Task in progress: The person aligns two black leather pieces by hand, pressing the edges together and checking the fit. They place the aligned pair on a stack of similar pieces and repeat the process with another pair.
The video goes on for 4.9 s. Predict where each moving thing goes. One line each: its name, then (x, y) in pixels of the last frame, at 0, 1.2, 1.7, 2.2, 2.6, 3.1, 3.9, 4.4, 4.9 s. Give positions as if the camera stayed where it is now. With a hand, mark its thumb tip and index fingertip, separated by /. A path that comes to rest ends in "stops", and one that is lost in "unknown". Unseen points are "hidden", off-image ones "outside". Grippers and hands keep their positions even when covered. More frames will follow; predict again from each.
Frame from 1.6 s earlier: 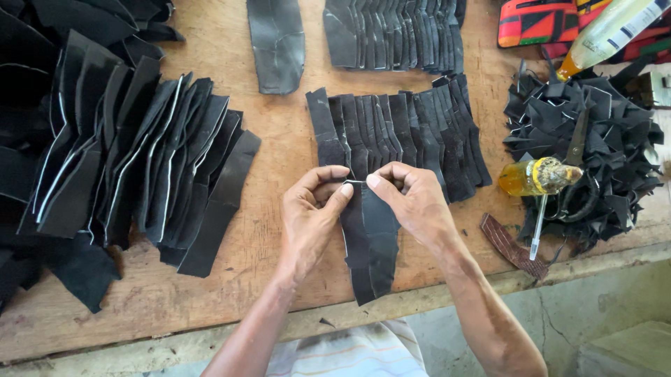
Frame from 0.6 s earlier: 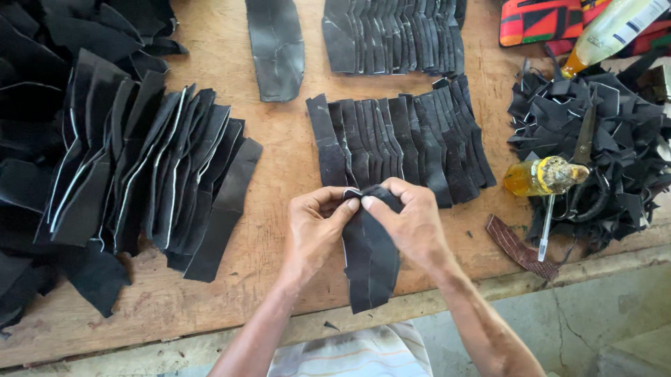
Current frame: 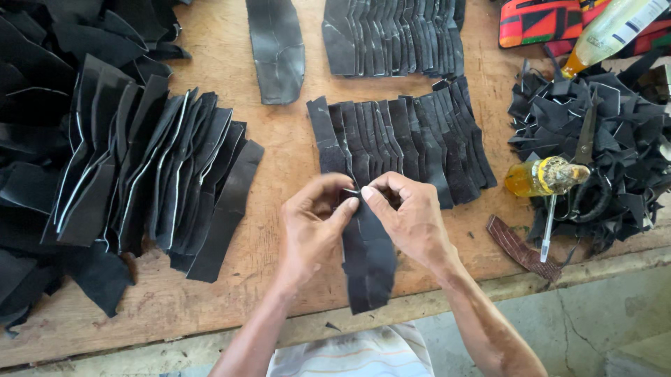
joined pair of black leather pieces: (369, 251) (367, 240) (368, 245) (373, 240) (369, 241) (361, 218) (343, 215) (340, 225) (353, 217)
left hand: (352, 203)/(349, 190) (328, 213)/(325, 203) (339, 223)/(340, 217) (323, 209)/(326, 189) (342, 208)/(343, 205) (350, 216)/(350, 205) (352, 213)/(345, 190) (316, 172)/(315, 169) (340, 210)/(339, 177)
right hand: (367, 191)/(369, 195) (365, 224)/(365, 223) (362, 229)/(361, 225) (378, 224)/(371, 217) (371, 226)/(365, 222) (365, 218)/(363, 201) (355, 244)/(353, 217) (359, 255)/(355, 236) (362, 223)/(360, 200)

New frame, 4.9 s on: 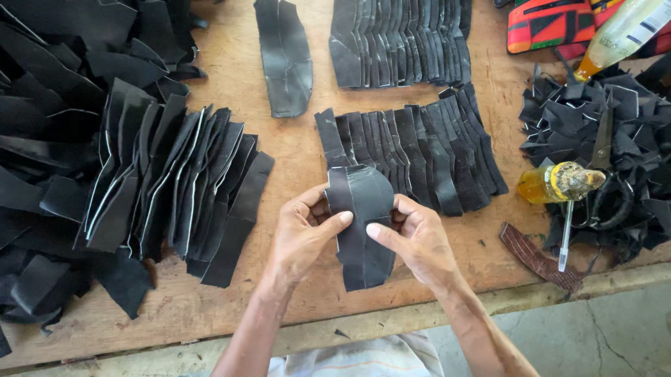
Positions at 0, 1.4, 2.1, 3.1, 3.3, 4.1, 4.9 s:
joined pair of black leather pieces: (363, 224) (298, 41) (282, 56) stops
wide curved black leather piece: hidden hidden hidden hidden hidden (473, 49) (534, 27)
left hand: (350, 218)/(348, 186) (310, 155)/(311, 144) (322, 167)/(306, 148) (320, 188)/(319, 187) (334, 185)/(331, 173) (457, 81)/(490, 18) (458, 30)/(475, 41)
right hand: (372, 230)/(369, 207) (318, 43)/outside (322, 106)/(314, 78) (317, 264)/(326, 260) (344, 262)/(348, 260) (470, 25)/(474, 13) (509, 101)/(528, 80)

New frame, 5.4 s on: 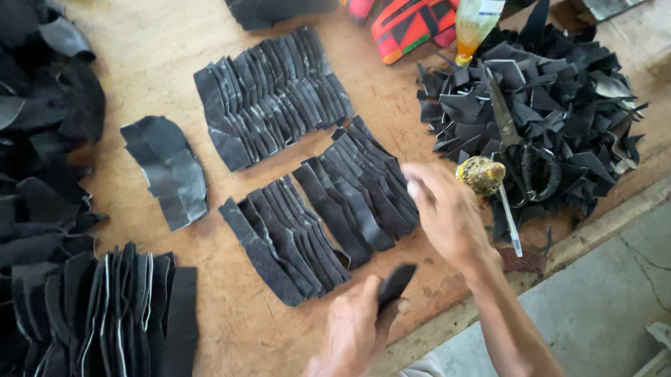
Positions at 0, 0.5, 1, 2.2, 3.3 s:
wide curved black leather piece: (390, 289) (373, 298) (373, 298) (342, 350) (306, 282)
narrow black leather strip: (380, 155) (380, 147) (425, 113) (366, 334) (357, 267)
left hand: (407, 302)/(385, 288) (398, 250)/(387, 221) (396, 190)/(389, 154) (337, 339)/(337, 300) (321, 297)/(315, 267)
right hand: (415, 186)/(411, 171) (387, 149)/(390, 140) (420, 116)/(427, 114) (394, 337)/(380, 322) (364, 271)/(358, 250)

